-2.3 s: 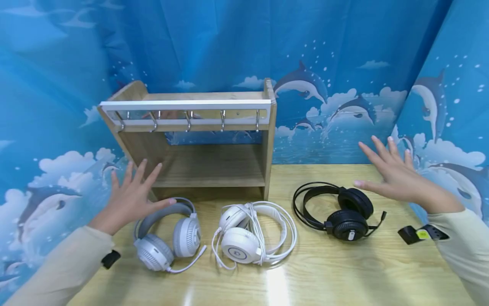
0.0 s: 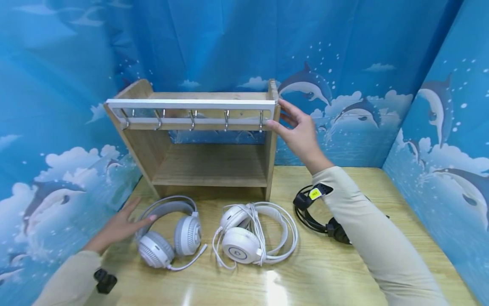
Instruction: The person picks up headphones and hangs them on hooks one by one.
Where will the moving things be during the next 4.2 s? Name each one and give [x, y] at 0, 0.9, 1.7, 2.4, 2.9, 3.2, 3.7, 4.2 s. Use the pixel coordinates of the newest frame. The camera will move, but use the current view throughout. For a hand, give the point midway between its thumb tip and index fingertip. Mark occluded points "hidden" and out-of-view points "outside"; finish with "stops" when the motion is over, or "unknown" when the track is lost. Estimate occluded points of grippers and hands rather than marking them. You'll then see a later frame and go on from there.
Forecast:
left hand: [145, 206] [139, 216] [141, 222] [139, 234] [137, 228] [136, 226] [131, 218] [127, 214]

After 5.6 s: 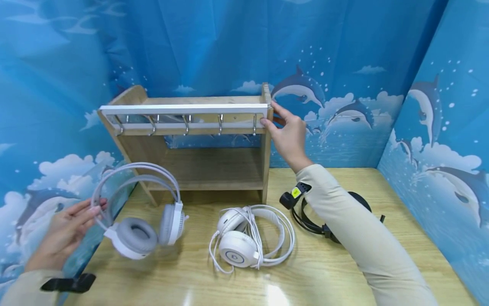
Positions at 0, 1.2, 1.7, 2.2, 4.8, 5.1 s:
white headphones with gray pads: [140, 212] [121, 187] [122, 180] [124, 177] [131, 172] [130, 172]
left hand: [97, 203] [75, 179] [76, 169] [81, 165] [92, 163] [93, 170]

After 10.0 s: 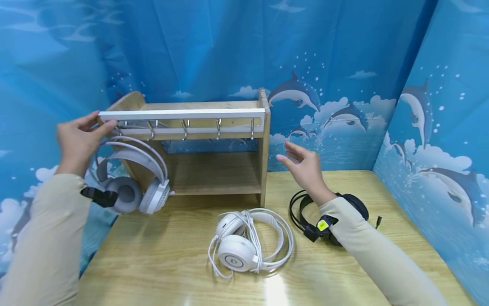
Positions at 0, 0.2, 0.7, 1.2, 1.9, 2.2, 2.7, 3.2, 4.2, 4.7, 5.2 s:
right hand: [280, 149] [282, 157] [290, 179] [294, 210] [293, 229] [293, 232] [291, 234] [292, 233] [287, 233] stops

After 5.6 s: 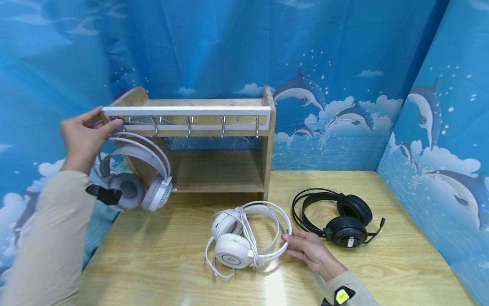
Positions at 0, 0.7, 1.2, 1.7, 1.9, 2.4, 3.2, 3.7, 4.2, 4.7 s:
white headphones with wrapped cord: [248, 236] [241, 232] [230, 232] [221, 229] [220, 226] [219, 216] [206, 195] [200, 186] [198, 181] [197, 181]
right hand: [283, 235] [279, 223] [267, 216] [253, 208] [250, 204] [243, 191] [226, 169] [220, 158] [216, 151] [216, 149]

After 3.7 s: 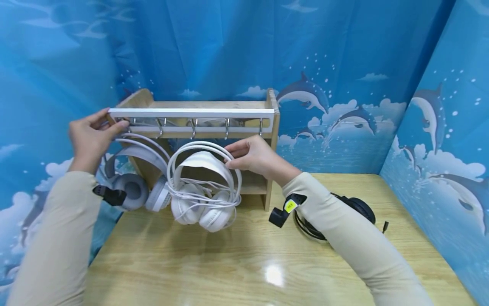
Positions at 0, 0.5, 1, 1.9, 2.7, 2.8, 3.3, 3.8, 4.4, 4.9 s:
white headphones with wrapped cord: [204, 187] [201, 182] [200, 182] [200, 180] [186, 181] [187, 179] [195, 182] [194, 180] stops
right hand: [223, 159] [220, 153] [220, 151] [218, 151] [203, 148] [205, 146] [209, 148] [210, 147] [209, 143] [210, 143]

